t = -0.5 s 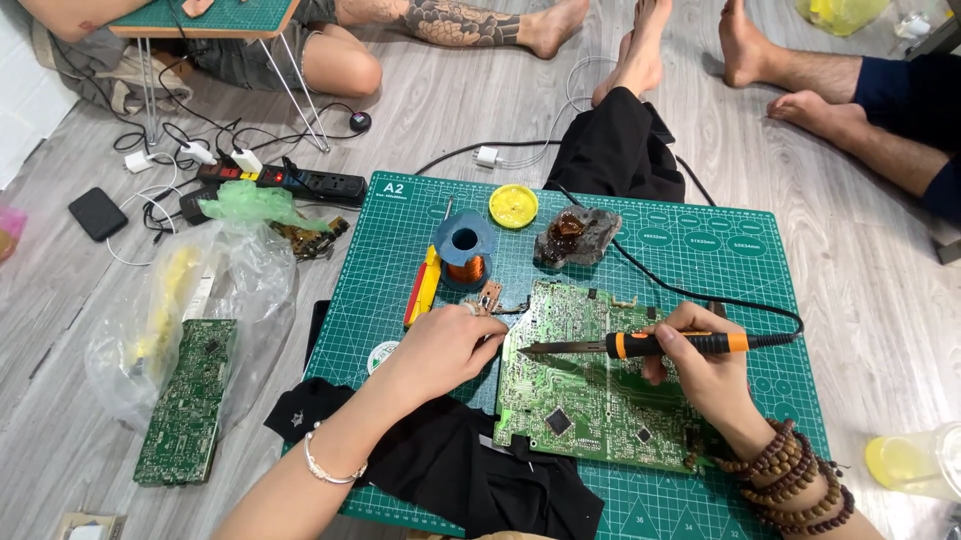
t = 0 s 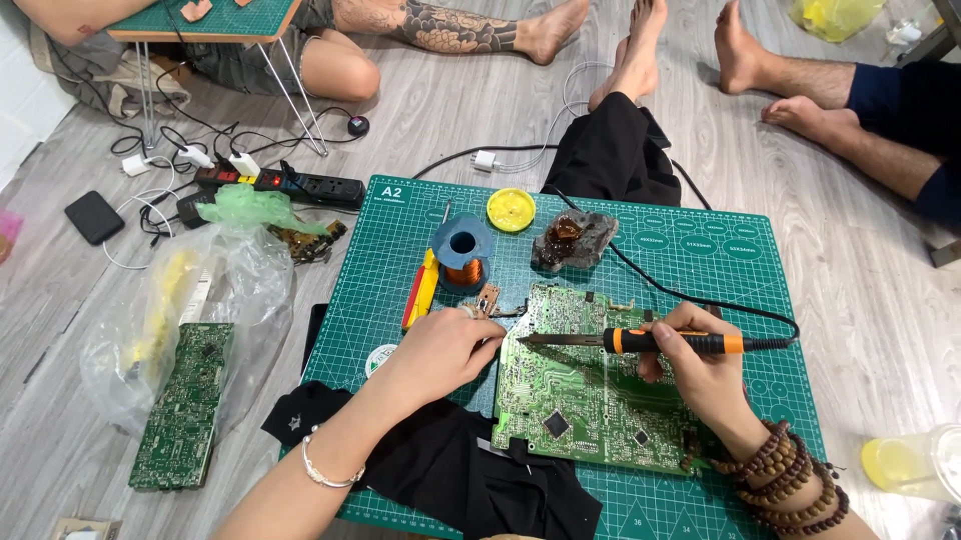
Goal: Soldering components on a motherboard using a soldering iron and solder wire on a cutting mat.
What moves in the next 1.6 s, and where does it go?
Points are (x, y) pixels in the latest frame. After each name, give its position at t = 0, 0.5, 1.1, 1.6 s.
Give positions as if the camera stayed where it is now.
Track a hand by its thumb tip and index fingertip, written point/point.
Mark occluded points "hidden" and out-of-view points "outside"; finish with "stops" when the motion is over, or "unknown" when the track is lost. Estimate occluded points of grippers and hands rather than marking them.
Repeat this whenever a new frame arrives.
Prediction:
orange and black soldering iron: (640, 341) (641, 340) (648, 337) (663, 332)
left hand: (492, 341)/(500, 339) (493, 341)/(499, 339) (492, 343)/(497, 340) (484, 324)/(493, 317)
right hand: (658, 325)/(648, 344) (659, 324)/(648, 343) (669, 318)/(650, 330) (691, 312)/(668, 325)

